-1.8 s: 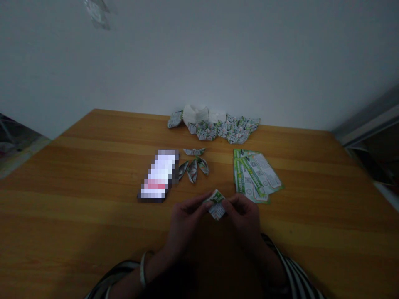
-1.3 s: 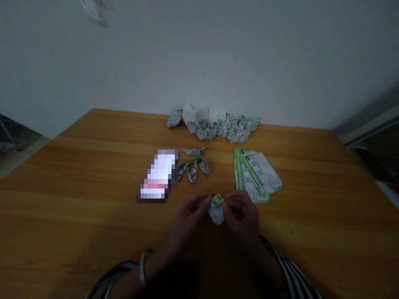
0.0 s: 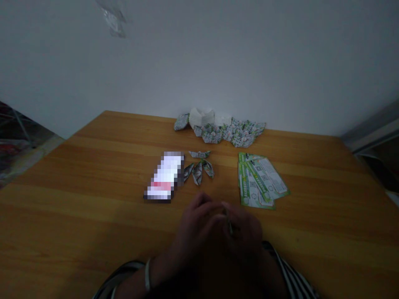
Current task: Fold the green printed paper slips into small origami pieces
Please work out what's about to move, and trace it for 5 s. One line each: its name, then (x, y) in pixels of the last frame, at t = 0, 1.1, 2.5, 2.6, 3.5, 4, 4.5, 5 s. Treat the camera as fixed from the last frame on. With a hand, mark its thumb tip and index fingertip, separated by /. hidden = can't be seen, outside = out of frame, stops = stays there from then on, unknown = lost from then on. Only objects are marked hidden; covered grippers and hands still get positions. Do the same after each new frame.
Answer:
small green printed origami boat: (229, 224) (217, 223) (223, 210) (223, 211) (221, 208) (221, 207) (218, 213) (219, 213)
left hand: (222, 216)/(225, 209) (218, 205)/(219, 196) (220, 209)/(221, 199) (222, 214)/(228, 206) (222, 222)/(222, 201) (219, 221)/(226, 209) (215, 218)/(221, 210) (214, 211)/(221, 199)
right hand: (224, 222)/(222, 203) (229, 218)/(219, 217) (227, 205)/(235, 195) (227, 206)/(234, 197) (222, 215)/(218, 192) (223, 215)/(219, 190) (223, 219)/(213, 200) (224, 213)/(218, 213)

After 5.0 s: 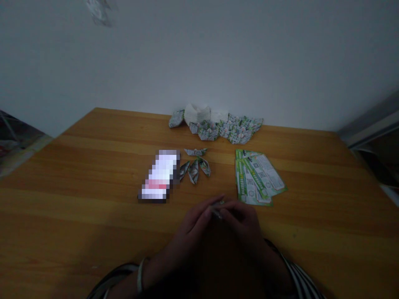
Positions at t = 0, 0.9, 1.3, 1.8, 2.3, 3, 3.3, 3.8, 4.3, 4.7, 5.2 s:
small green printed origami boat: (216, 212) (219, 210) (215, 204) (217, 204) (217, 211) (218, 211) (225, 223) (221, 222) (217, 219) (217, 220) (219, 224)
left hand: (211, 210)/(218, 198) (208, 215)/(215, 216) (212, 208)/(215, 202) (214, 211)/(220, 207) (210, 205)/(214, 204) (208, 217)/(217, 218) (212, 231)/(226, 221) (210, 219)/(212, 227) (210, 215)/(212, 224) (209, 219)/(213, 226) (207, 232)/(218, 232)
right hand: (221, 212)/(215, 212) (218, 211)/(214, 222) (216, 209)/(208, 201) (219, 208)/(212, 199) (225, 205)/(218, 203) (227, 206)/(221, 206) (224, 214)/(222, 219) (226, 219)/(225, 225) (227, 221)/(217, 223) (226, 224)/(219, 223) (226, 224)/(220, 227)

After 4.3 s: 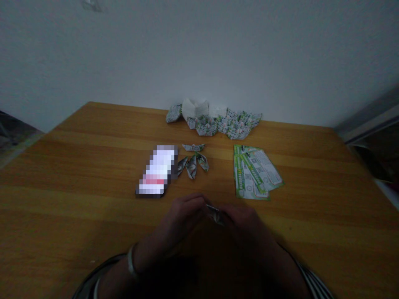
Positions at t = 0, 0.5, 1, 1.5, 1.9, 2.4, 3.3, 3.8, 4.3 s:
small green printed origami boat: (214, 213) (214, 215) (216, 219) (212, 216) (216, 210) (211, 211) (211, 205) (205, 198) (204, 187)
left hand: (207, 210)/(210, 218) (207, 213)/(210, 221) (205, 226)/(216, 226) (202, 215)/(209, 222) (203, 205)/(203, 207) (211, 211)/(207, 216) (204, 196)/(205, 203) (202, 192)/(204, 190) (201, 189)/(203, 170)
right hand: (224, 215)/(215, 218) (224, 218)/(216, 218) (223, 219)/(218, 221) (217, 218)/(213, 223) (214, 213)/(210, 215) (215, 210)/(213, 203) (223, 199)/(216, 191) (229, 194)/(224, 179) (252, 177)/(254, 167)

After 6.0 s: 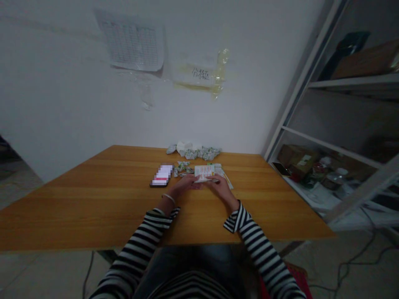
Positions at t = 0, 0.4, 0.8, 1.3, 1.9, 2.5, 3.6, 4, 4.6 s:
green printed paper slip: hidden (207, 171) (206, 172) (205, 173) (205, 173) (206, 191) (206, 181) (203, 176) (205, 173)

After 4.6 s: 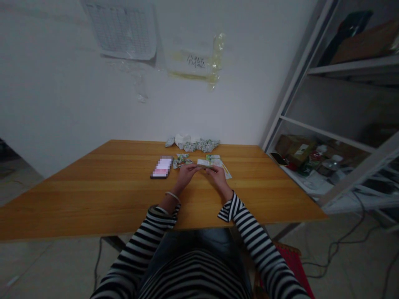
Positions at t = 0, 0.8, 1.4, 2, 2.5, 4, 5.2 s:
green printed paper slip: (204, 164) (203, 164) (204, 163) (203, 165) (206, 170) (205, 179) (205, 171)
right hand: (206, 169)/(206, 169) (207, 166)/(209, 171) (209, 166)/(209, 169) (208, 166)/(209, 170) (207, 167)/(206, 167) (206, 171)/(207, 179) (211, 165)/(207, 176)

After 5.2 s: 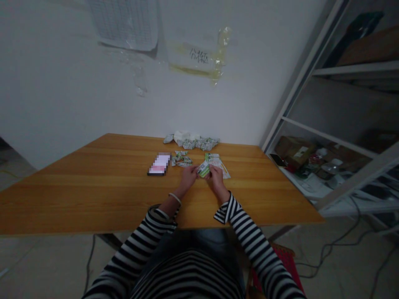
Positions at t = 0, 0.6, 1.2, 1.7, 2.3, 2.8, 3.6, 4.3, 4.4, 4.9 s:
left hand: (199, 167)/(200, 171) (193, 166)/(194, 165) (200, 166)/(199, 171) (203, 169)/(203, 170) (203, 171)/(204, 170) (204, 174)/(204, 173) (204, 171)/(201, 170) (200, 168)/(198, 165) stops
right hand: (210, 164)/(205, 175) (201, 180)/(199, 172) (205, 170)/(204, 173) (206, 168)/(205, 167) (207, 168)/(207, 172) (206, 170)/(206, 173) (204, 169)/(206, 174) (199, 171)/(199, 177) stops

